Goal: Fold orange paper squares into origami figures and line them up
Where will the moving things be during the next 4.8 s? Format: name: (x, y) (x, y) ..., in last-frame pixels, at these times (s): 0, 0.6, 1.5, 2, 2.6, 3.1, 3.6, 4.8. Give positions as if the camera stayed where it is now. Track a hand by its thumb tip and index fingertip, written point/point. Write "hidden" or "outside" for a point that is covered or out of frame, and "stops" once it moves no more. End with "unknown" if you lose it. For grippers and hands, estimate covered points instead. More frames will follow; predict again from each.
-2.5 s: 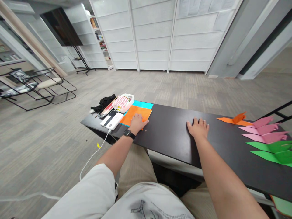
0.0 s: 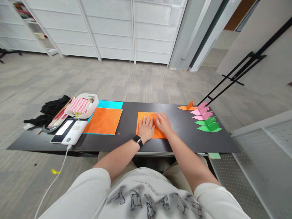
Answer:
right hand: (158, 118)/(155, 114) (153, 123)/(152, 116) (156, 121)/(157, 114) (165, 125)/(166, 117) (155, 128)/(156, 120) (164, 120)/(161, 117) (156, 121)/(155, 115) (155, 121)/(155, 114)

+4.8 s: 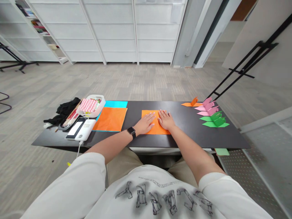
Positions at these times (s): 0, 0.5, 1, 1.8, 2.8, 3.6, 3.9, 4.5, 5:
left hand: (153, 125)/(156, 118) (154, 130)/(156, 121) (152, 141)/(159, 134) (152, 144)/(159, 136) (150, 134)/(151, 128) (148, 130)/(150, 130) (146, 131)/(148, 128) (139, 128)/(143, 128) (141, 127)/(142, 127)
right hand: (159, 118)/(158, 112) (159, 119)/(159, 112) (159, 118)/(159, 112) (158, 122)/(160, 115) (163, 134)/(163, 126) (163, 134)/(162, 125) (169, 129)/(163, 126) (168, 130)/(164, 127) (168, 127)/(166, 127)

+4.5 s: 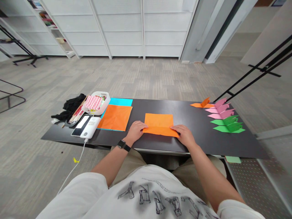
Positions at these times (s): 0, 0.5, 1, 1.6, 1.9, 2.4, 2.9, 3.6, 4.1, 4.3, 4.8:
left hand: (143, 129)/(148, 129) (146, 127)/(147, 128) (145, 127)/(144, 120) (145, 126)/(143, 117) (145, 126)/(143, 116) (161, 127)/(163, 118) stops
right hand: (175, 132)/(170, 129) (175, 130)/(172, 130) (173, 127)/(173, 121) (173, 127)/(175, 118) (173, 127)/(175, 118) (173, 128)/(172, 120) (172, 128)/(172, 120) (173, 128)/(171, 123) (167, 131)/(164, 127) (163, 133)/(161, 128) (173, 134)/(170, 131)

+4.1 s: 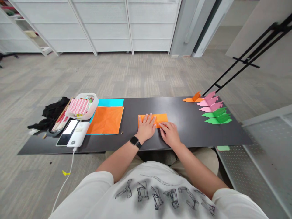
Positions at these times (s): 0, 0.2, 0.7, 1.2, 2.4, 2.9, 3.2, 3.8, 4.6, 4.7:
left hand: (155, 125)/(156, 117) (155, 125)/(155, 117) (156, 126)/(155, 117) (156, 126)/(156, 117) (133, 125)/(136, 115) (155, 126)/(155, 117) (155, 127)/(153, 117) (156, 126)/(154, 114) (151, 123)/(155, 123) (149, 124)/(154, 125)
right hand: (162, 129)/(159, 125) (158, 132)/(155, 127) (168, 131)/(165, 128) (162, 125)/(160, 118) (158, 124)/(158, 117) (159, 125)/(158, 117) (163, 123)/(163, 115) (170, 123)/(165, 118) (171, 121)/(168, 113) (169, 123)/(165, 116)

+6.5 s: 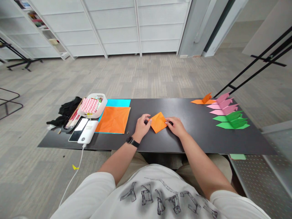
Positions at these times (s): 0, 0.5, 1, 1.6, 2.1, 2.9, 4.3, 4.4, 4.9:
orange origami paper sheet: (158, 122) (161, 129) (162, 128) (162, 128) (162, 128) (162, 127) (163, 126) (163, 123) (162, 121)
left hand: (150, 120)/(150, 117) (154, 125)/(154, 124) (154, 125)/(154, 122) (155, 126)/(155, 121) (155, 126)/(155, 121) (157, 128)/(158, 127) (158, 129)/(165, 128) (159, 127)/(165, 126) (165, 124)/(168, 117)
right hand: (166, 122)/(163, 120) (167, 121)/(163, 122) (166, 121)/(163, 122) (166, 122)/(163, 122) (166, 122)/(163, 122) (166, 121)/(163, 121) (169, 127)/(168, 120) (169, 125)/(167, 118) (168, 124)/(167, 115)

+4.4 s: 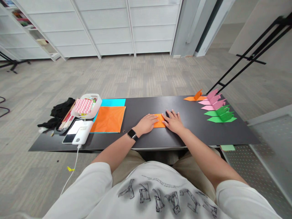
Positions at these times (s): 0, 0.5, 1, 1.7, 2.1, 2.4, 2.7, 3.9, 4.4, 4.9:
orange origami paper sheet: (158, 120) (157, 118) (157, 118) (157, 118) (157, 117) (157, 117) (157, 117) (155, 117) (152, 114) (140, 106)
left hand: (154, 124)/(160, 123) (160, 121)/(163, 114) (162, 124)/(162, 115) (164, 123)/(162, 112) (163, 121)/(161, 112) (163, 121)/(160, 111) (163, 121)/(160, 111) (152, 125)/(151, 113) (148, 117)/(147, 111) (139, 110)/(136, 107)
right hand: (163, 122)/(162, 115) (163, 121)/(161, 113) (163, 125)/(162, 112) (163, 116)/(168, 108) (164, 116)/(168, 108) (162, 112)/(168, 106) (161, 109)/(168, 103) (163, 115)/(160, 112) (160, 118)/(159, 113) (161, 116)/(161, 108)

